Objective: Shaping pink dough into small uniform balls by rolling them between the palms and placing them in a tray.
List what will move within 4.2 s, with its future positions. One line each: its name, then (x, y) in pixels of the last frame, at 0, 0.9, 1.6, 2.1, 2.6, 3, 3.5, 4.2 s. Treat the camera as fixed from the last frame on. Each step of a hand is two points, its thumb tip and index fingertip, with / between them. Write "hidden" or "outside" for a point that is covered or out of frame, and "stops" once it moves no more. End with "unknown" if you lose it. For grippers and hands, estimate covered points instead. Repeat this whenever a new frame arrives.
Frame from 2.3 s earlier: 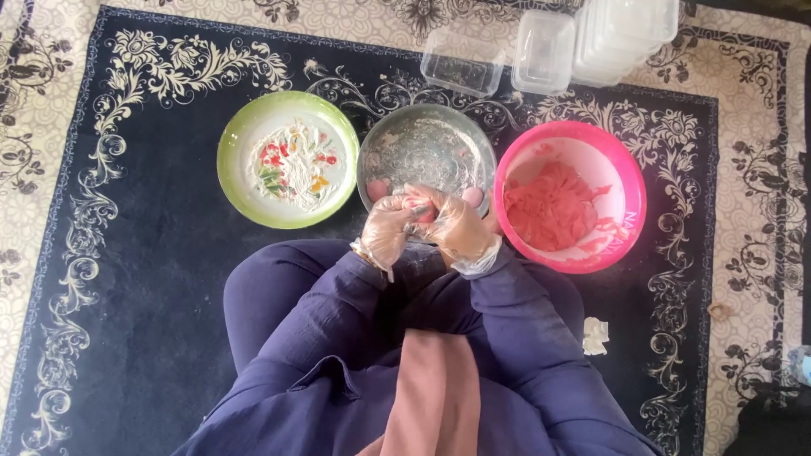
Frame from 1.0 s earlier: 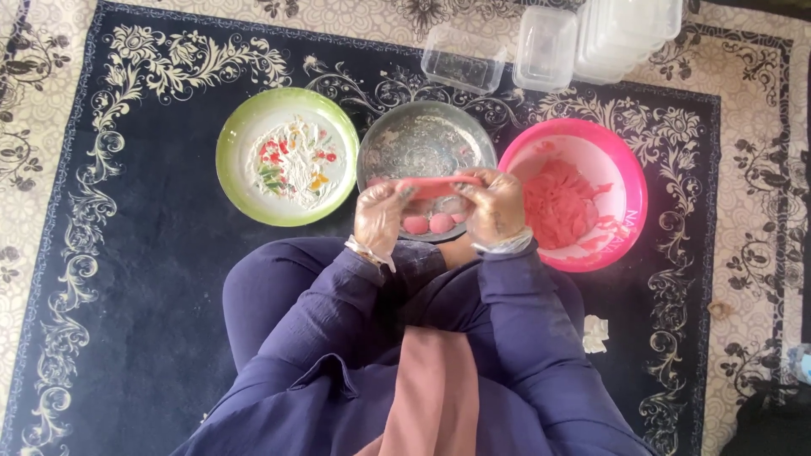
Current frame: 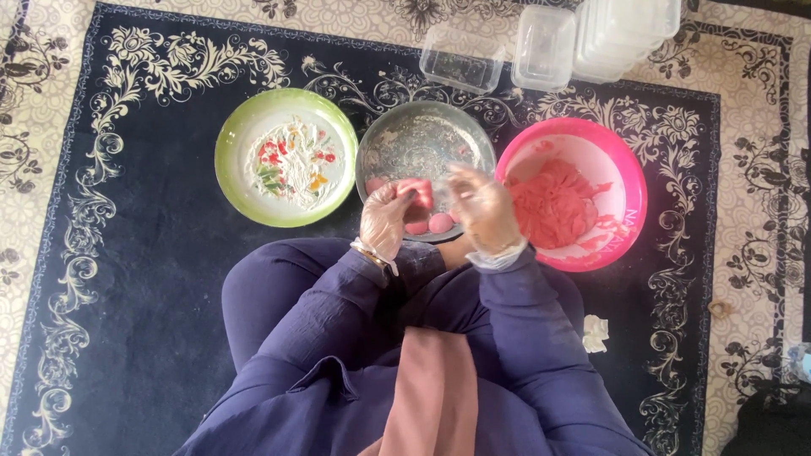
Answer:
piece of pink dough: (417, 193) (432, 182) (428, 195) (428, 192) (452, 184) (435, 194) (435, 191) (413, 199)
left hand: (419, 186)/(415, 185) (418, 188)/(417, 173) (416, 200)/(421, 183) (432, 198)/(426, 182) (430, 191)/(398, 143) (434, 199)/(432, 190) (418, 184)/(420, 182) (407, 200)/(401, 198)
right hand: (443, 192)/(445, 163) (470, 165)/(463, 170) (416, 198)/(415, 190) (427, 194)/(423, 181) (448, 176)/(445, 172) (437, 188)/(432, 183) (461, 169)/(462, 180) (413, 211)/(416, 185)

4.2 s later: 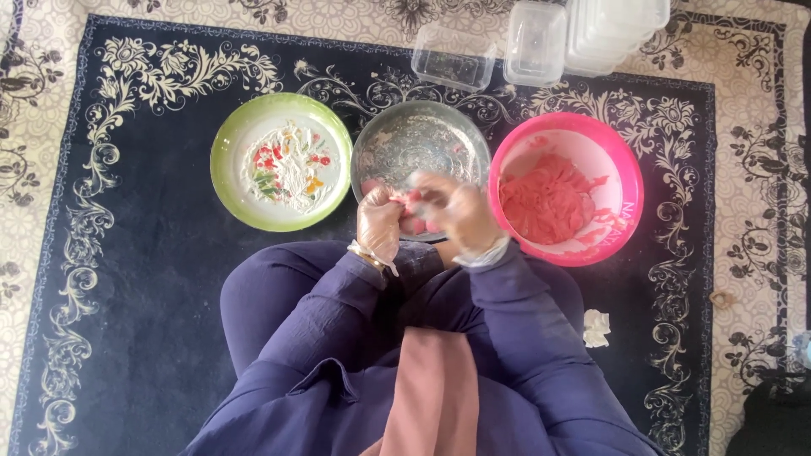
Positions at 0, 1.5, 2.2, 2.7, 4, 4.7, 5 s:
piece of pink dough: (408, 199) (414, 196) (418, 193) (428, 181) (431, 189) (406, 192) (417, 190)
left hand: (402, 200)/(396, 198) (411, 199)/(403, 199) (418, 193)/(413, 189) (395, 177)/(394, 175) (398, 194)/(399, 170) (402, 186)/(401, 189) (420, 187)/(418, 183)
right hand: (407, 211)/(410, 185) (410, 196)/(409, 179) (425, 198)/(413, 195) (460, 181)/(461, 172) (436, 188)/(422, 178) (411, 202)/(397, 187) (418, 202)/(411, 181)

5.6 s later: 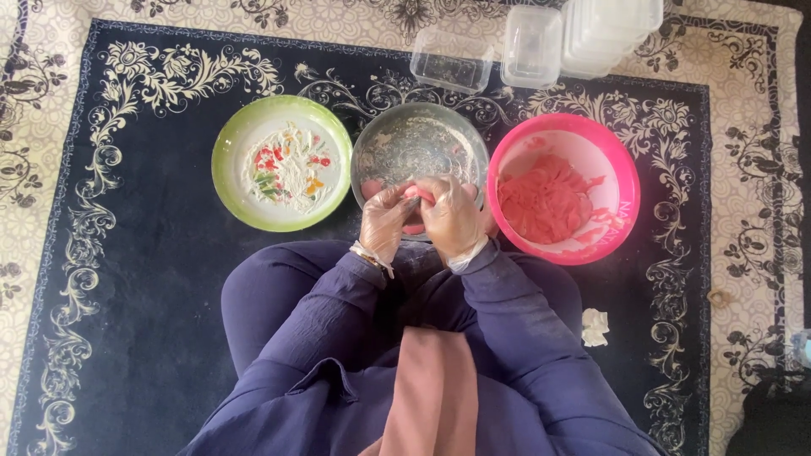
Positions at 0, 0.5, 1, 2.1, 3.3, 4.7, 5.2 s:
left hand: (417, 196)/(412, 180) (410, 189)/(408, 186) (384, 176)/(381, 162) (414, 193)/(411, 192) (422, 196)/(416, 180) (406, 189)/(399, 167) (346, 160)/(391, 144)
right hand: (419, 192)/(412, 184) (407, 209)/(399, 182) (431, 190)/(419, 172) (409, 202)/(403, 191) (425, 201)/(422, 201) (391, 200)/(382, 185) (367, 213)/(377, 160)

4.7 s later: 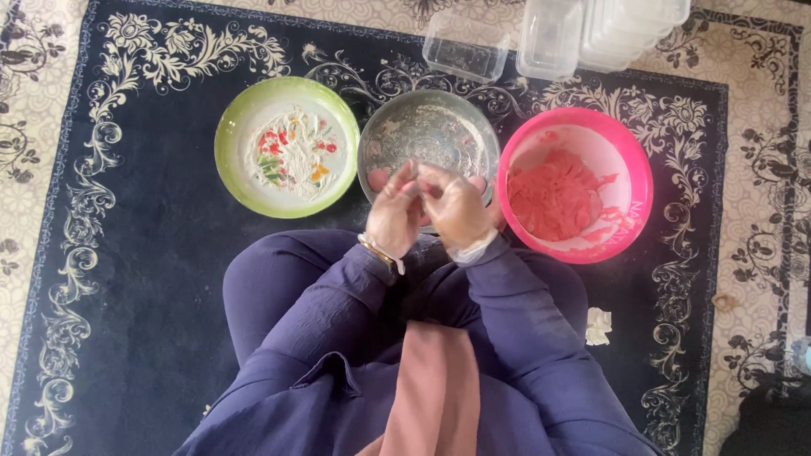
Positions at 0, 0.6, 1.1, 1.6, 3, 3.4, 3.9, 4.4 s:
piece of pink dough: (422, 189) hidden hidden hidden (420, 217) (416, 223) (416, 212) (413, 215)
left hand: (416, 181)/(410, 158) (357, 149)/(404, 134) (343, 223)/(374, 170) (331, 162)/(401, 135) (414, 192)/(414, 197) (409, 204)/(422, 191) (423, 213)/(417, 203) (424, 212)/(417, 209)
right hand: (402, 192)/(393, 177) (377, 205)/(390, 150) (365, 227)/(378, 175) (358, 266)/(354, 202) (391, 223)/(412, 163) (407, 233)/(412, 208) (436, 212)/(431, 214) (407, 222)/(399, 207)

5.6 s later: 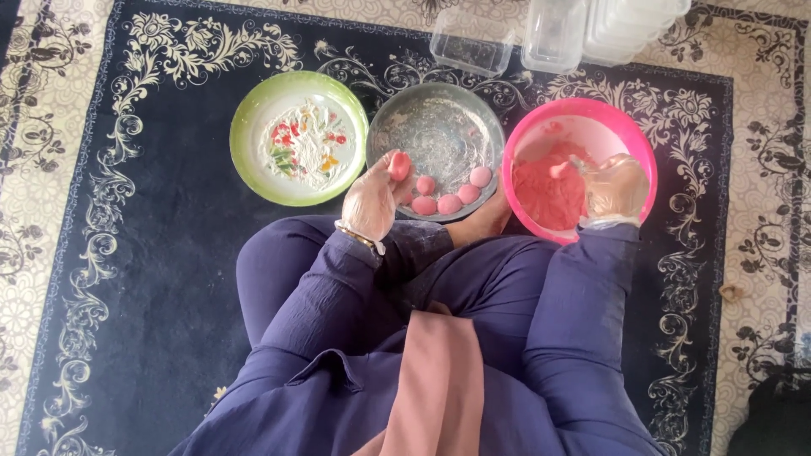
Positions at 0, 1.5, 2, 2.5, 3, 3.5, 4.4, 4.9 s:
piece of pink dough: (399, 166) hidden hidden hidden hidden hidden (444, 187) (432, 193)
left hand: (392, 168)/(397, 154) (462, 228)/(471, 192) (396, 193)/(438, 137) (518, 177)/(447, 179) (475, 198)/(479, 167) (394, 191)/(438, 164) (336, 116)/(329, 107) (338, 133)/(319, 105)
right hand: (571, 171)/(593, 172) (378, 229)/(389, 169) (359, 270)/(361, 193) (377, 234)/(384, 174) (461, 166)/(414, 145) (391, 220)/(409, 156) (434, 185)/(425, 176) (423, 192)/(412, 179)

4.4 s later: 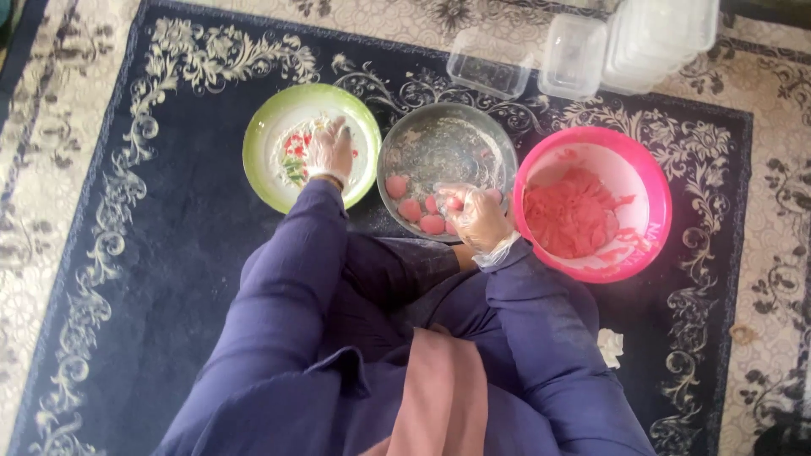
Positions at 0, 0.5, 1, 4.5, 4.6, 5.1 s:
piece of pink dough: (454, 204) (440, 209) (438, 211) hidden hidden hidden
left hand: (349, 125)/(343, 115) (350, 140)/(333, 111) (340, 137)/(331, 109) (393, 189)/(427, 152) (382, 192)/(407, 161) (407, 220)/(418, 154)
right hand: (444, 202)/(435, 192) (432, 208)/(421, 193) (442, 215)/(430, 197) (504, 227)/(490, 154) (448, 243)/(468, 140) (407, 232)/(406, 169)

